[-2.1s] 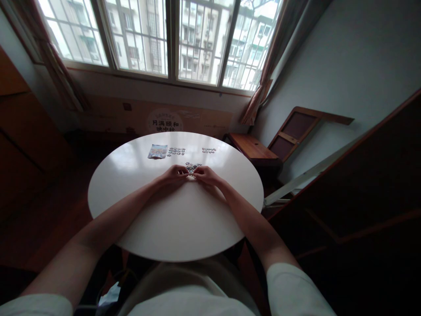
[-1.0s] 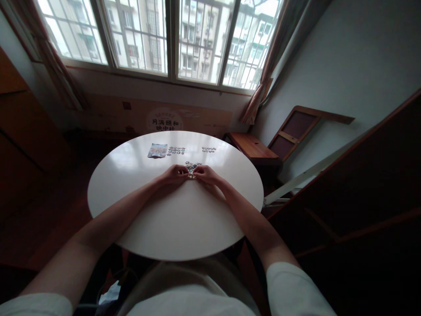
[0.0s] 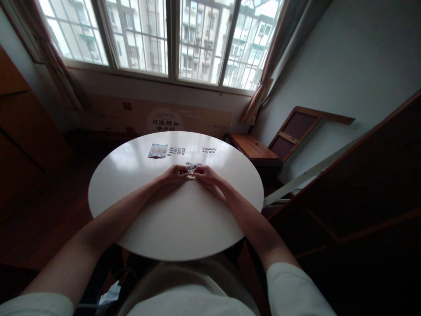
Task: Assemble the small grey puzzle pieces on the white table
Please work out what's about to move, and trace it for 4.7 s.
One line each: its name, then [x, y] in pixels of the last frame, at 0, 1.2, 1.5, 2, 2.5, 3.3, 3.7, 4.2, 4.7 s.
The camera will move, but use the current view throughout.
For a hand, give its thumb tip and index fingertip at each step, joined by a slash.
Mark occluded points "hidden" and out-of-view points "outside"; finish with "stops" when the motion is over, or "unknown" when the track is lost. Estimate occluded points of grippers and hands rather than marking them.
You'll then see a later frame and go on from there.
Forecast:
small grey puzzle piece: [191, 174] [192, 173] [192, 173] [190, 172] [182, 163] [174, 165] [176, 163] [174, 158] [173, 156]
left hand: [189, 175]/[188, 176] [189, 175]/[189, 175] [189, 174]/[189, 174] [188, 174]/[188, 175] [179, 165]/[179, 165] [170, 167]/[172, 167] [177, 170]/[177, 165] [182, 163]/[177, 159] [182, 163]/[177, 158]

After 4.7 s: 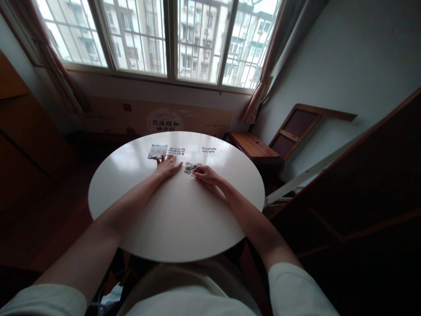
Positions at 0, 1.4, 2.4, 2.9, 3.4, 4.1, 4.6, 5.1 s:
left hand: [182, 163]/[177, 158] [183, 171]/[178, 175] [191, 178]/[193, 177] stops

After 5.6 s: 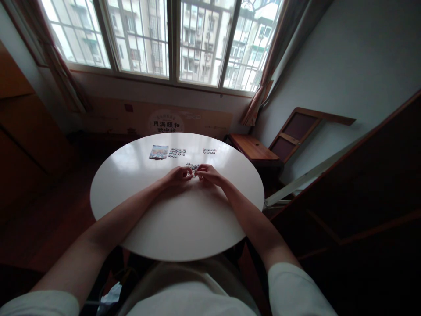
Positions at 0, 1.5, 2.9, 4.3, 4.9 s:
small grey puzzle piece: [195, 173] [195, 172] [213, 167] [205, 156] [205, 155]
right hand: [195, 174]/[197, 173] [195, 174]/[195, 171] [215, 167]/[214, 167] [202, 160]/[204, 155] [198, 165]/[197, 164]

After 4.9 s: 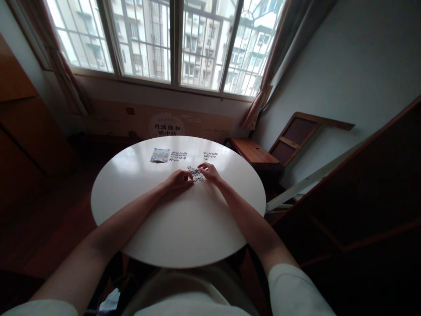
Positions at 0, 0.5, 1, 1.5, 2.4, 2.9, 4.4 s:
right hand: [199, 169]/[198, 168] [197, 179]/[197, 177] [196, 175]/[198, 174] [195, 176]/[196, 179] [195, 176]/[197, 180] [196, 174]/[197, 173] [196, 174]/[197, 174]

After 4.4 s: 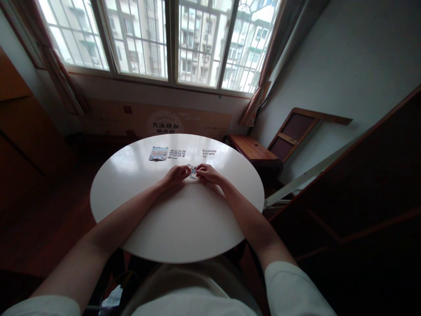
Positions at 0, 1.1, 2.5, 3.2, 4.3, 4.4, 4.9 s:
small grey puzzle piece: [193, 171] [193, 171] [192, 171] [193, 173] [175, 165] [173, 163] [171, 165]
left hand: [191, 173]/[190, 174] [191, 174]/[190, 175] [190, 172]/[190, 173] [194, 175]/[193, 172] [176, 166]/[175, 163] [173, 164]/[173, 161] [166, 165]/[171, 163]

